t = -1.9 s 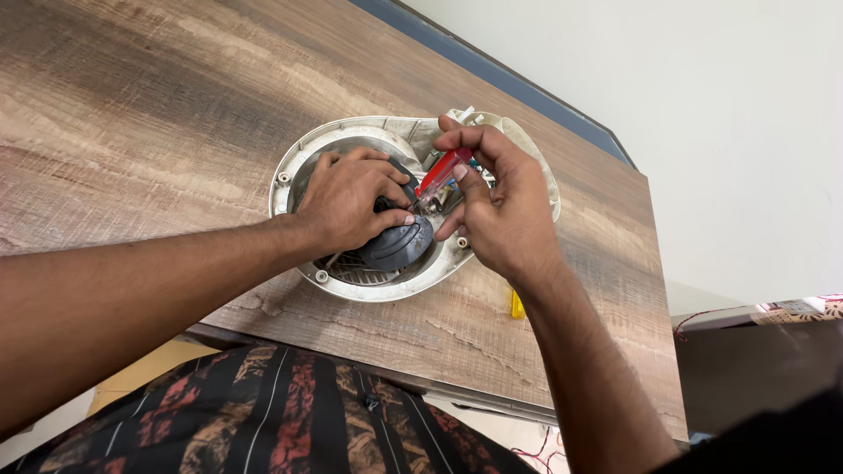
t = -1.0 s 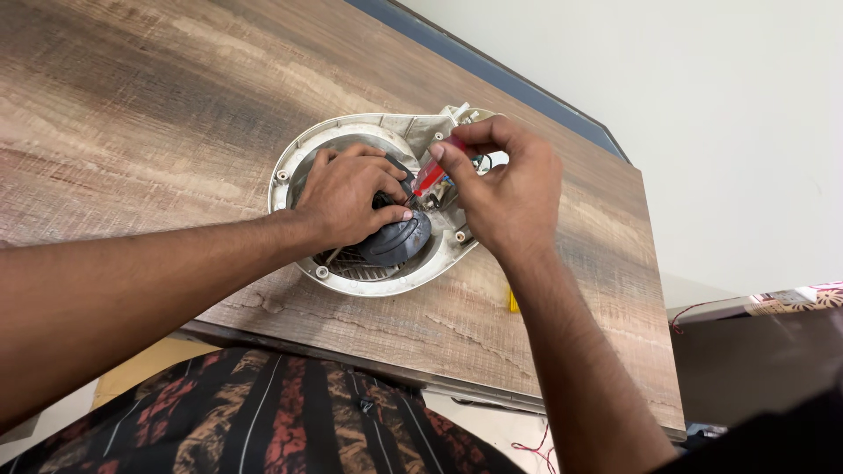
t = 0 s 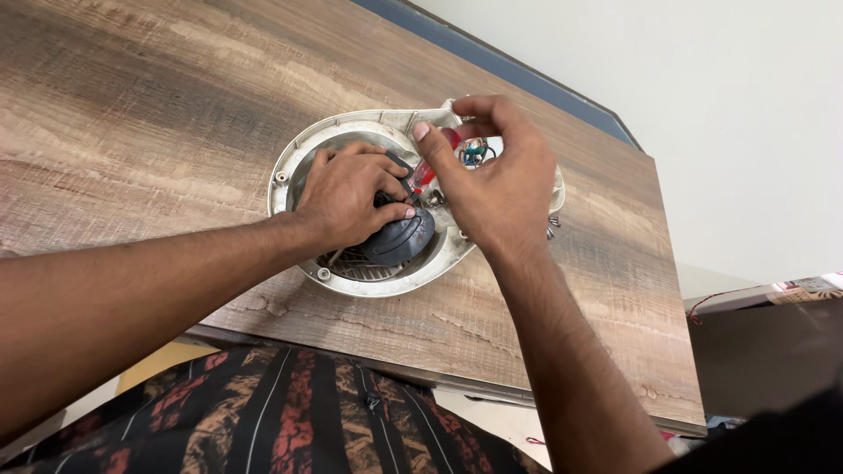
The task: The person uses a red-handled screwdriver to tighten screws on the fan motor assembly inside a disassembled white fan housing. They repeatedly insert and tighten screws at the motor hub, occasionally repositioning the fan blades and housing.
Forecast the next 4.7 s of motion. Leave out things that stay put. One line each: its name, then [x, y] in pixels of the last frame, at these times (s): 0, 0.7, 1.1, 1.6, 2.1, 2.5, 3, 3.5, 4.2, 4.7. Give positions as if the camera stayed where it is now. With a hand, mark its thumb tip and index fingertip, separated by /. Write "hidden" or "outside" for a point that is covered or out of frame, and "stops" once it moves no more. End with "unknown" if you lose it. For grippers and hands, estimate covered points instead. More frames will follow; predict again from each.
red-handled screwdriver: [425, 171] [429, 169] [430, 167] [434, 170] [436, 169] [437, 165] [438, 168] [443, 168] [437, 167] [434, 162]
right hand: [425, 131]/[462, 112] [433, 133]/[458, 129] [441, 147]/[441, 128] [436, 155]/[462, 113] [453, 153]/[454, 130] [462, 150]/[438, 123] [439, 132]/[469, 134] [466, 149]/[446, 125] [436, 136]/[450, 126] [454, 154]/[440, 115]

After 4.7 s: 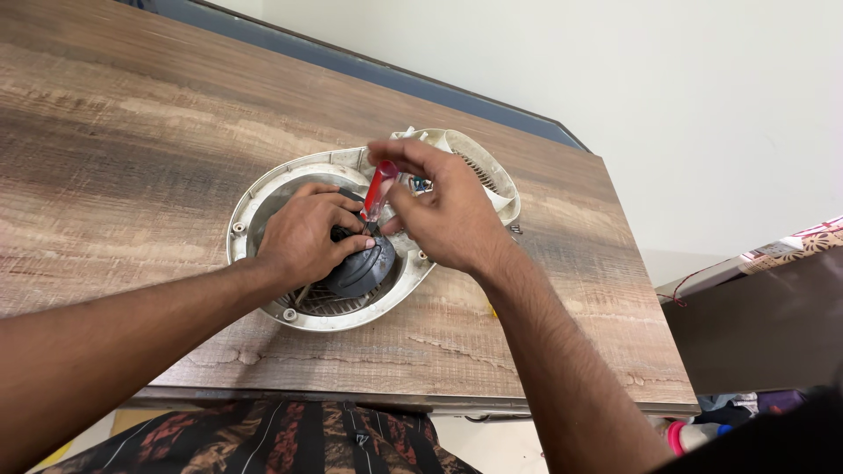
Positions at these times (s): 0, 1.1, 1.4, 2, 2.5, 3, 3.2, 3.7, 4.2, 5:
right hand: [393, 183]/[376, 150] [403, 170]/[376, 153] [373, 189]/[396, 144] [396, 170]/[378, 153] [373, 171]/[407, 134] [384, 174]/[388, 159] [406, 172]/[381, 156] [391, 163]/[419, 146] [387, 162]/[404, 157] [398, 141]/[432, 138]

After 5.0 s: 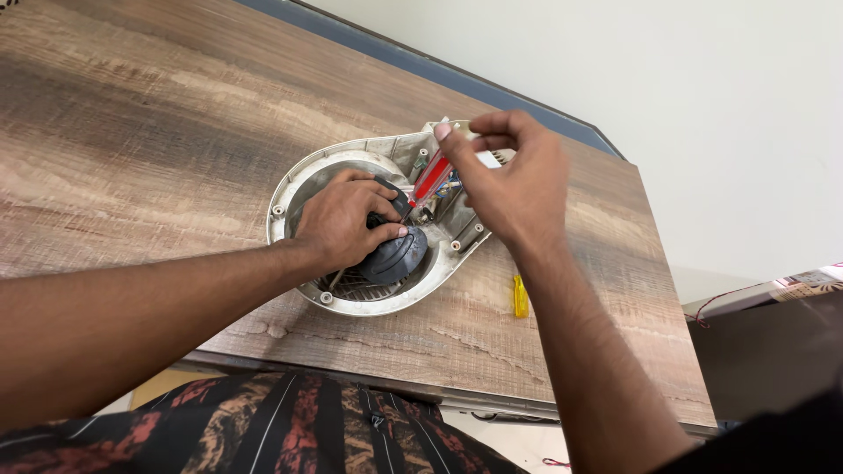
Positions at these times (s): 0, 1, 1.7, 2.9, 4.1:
red-handled screwdriver: [429, 179] [422, 183] [420, 185] [413, 190] [432, 182]
right hand: [445, 132]/[476, 131] [443, 162]/[415, 140] [421, 156]/[440, 155] [416, 166]/[423, 156] [462, 169]/[434, 142]

